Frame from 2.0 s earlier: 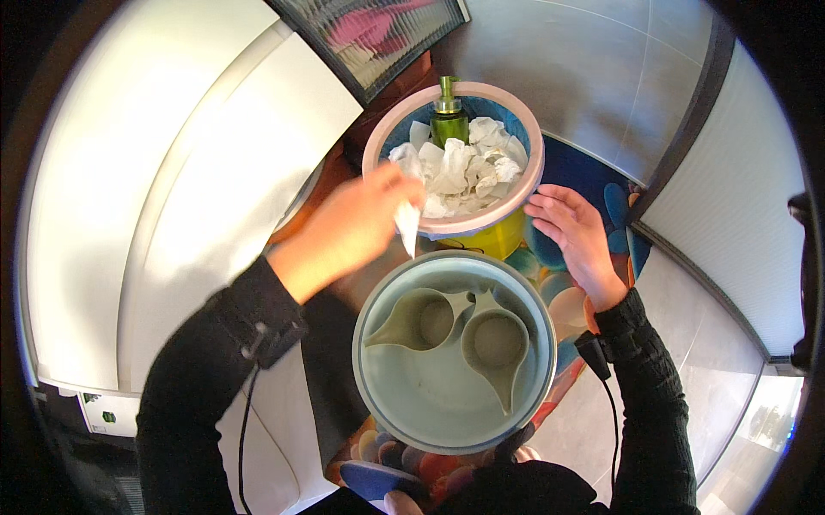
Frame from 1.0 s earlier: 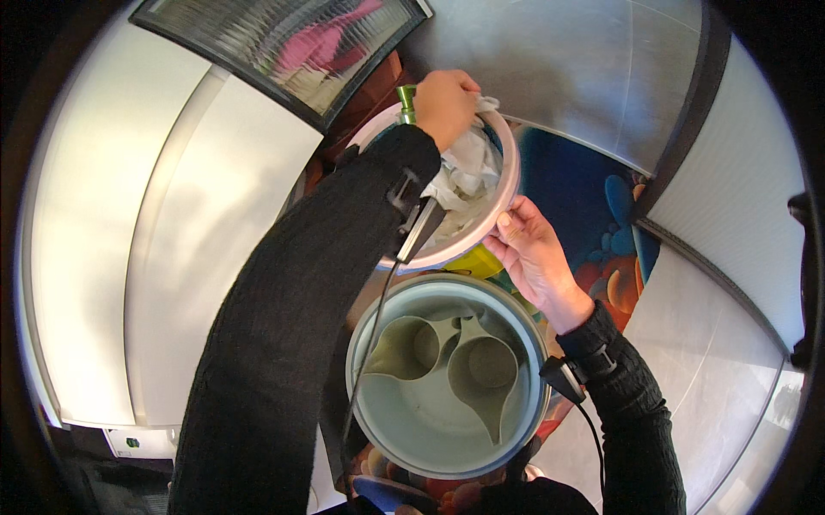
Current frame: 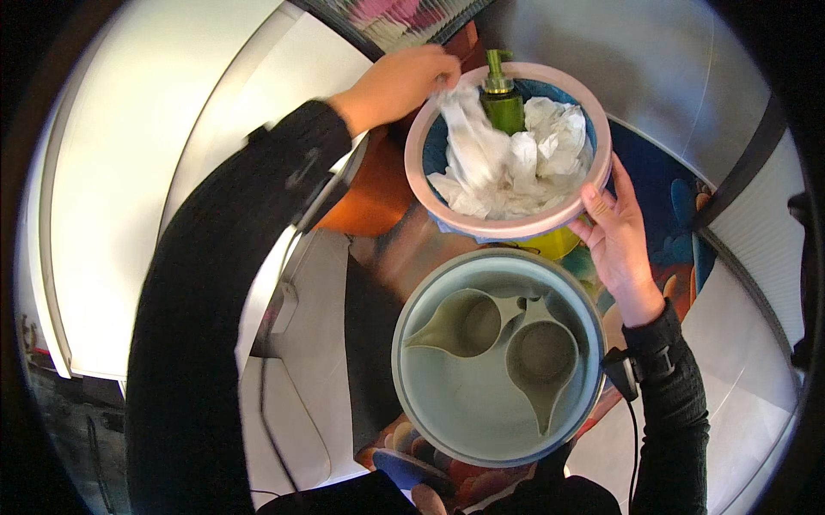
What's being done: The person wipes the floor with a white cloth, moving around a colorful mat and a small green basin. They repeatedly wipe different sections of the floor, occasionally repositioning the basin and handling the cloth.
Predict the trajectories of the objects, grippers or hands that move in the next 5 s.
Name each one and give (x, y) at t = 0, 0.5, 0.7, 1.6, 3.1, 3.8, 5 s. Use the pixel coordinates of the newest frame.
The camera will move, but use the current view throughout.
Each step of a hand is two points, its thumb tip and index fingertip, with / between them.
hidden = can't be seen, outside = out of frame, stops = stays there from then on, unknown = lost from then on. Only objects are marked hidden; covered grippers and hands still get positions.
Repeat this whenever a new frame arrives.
white wiping cloth: (472, 139) (453, 143) (457, 163) (538, 175) (510, 156) stops
green plastic water scoop: (541, 359) (541, 359) (541, 359) (541, 359) (535, 355) (522, 386) (527, 384)
left hand: (441, 83)/(449, 83) (405, 158)/(417, 157) (431, 200)/(442, 194) (567, 147)/(580, 144) (433, 347)/(427, 339) (429, 372)/(423, 366) (364, 373)/(364, 366)
right hand: (588, 184)/(596, 151) (588, 182)/(593, 159) (590, 180)/(596, 159) (590, 177)/(597, 157) (580, 368)/(575, 355) (561, 396)/(562, 389) (555, 243)/(564, 245)

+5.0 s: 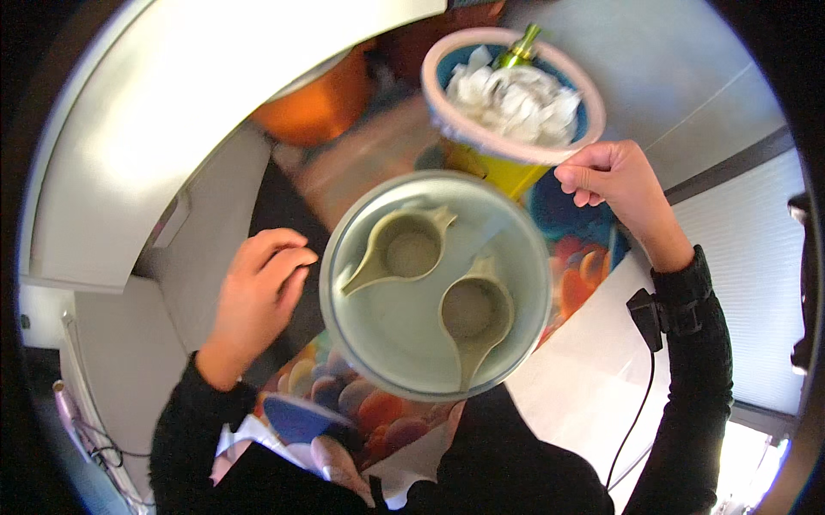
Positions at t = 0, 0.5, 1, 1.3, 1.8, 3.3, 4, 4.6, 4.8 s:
left hand: (300, 271)/(307, 258) (208, 304)/(212, 298) (207, 329)/(209, 322) (208, 333)/(209, 325) (215, 340)/(216, 326) (475, 164)/(481, 149) (322, 142)/(342, 110) (283, 366)/(289, 362) (305, 373)/(313, 369)
right hand: (559, 170)/(559, 177) outside (554, 23)/(556, 24) (569, 42)/(544, 22) (565, 31)/(556, 17) (606, 216)/(615, 159) (558, 257)/(543, 258) (585, 249)/(569, 257) (581, 266)/(575, 262)

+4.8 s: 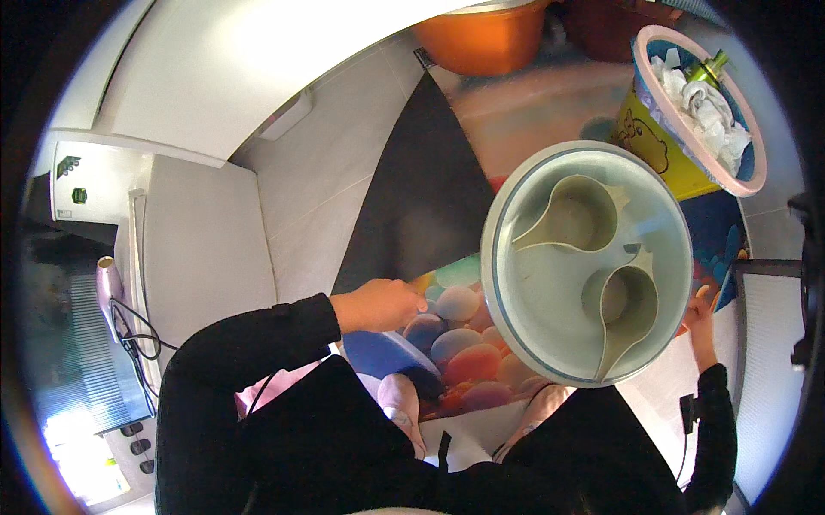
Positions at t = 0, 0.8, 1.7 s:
left hand: (410, 317)/(417, 315) (396, 350)/(390, 346) (305, 375)/(301, 375)
right hand: (689, 300)/(685, 293) (644, 316)/(640, 295) (591, 507)/(610, 482)

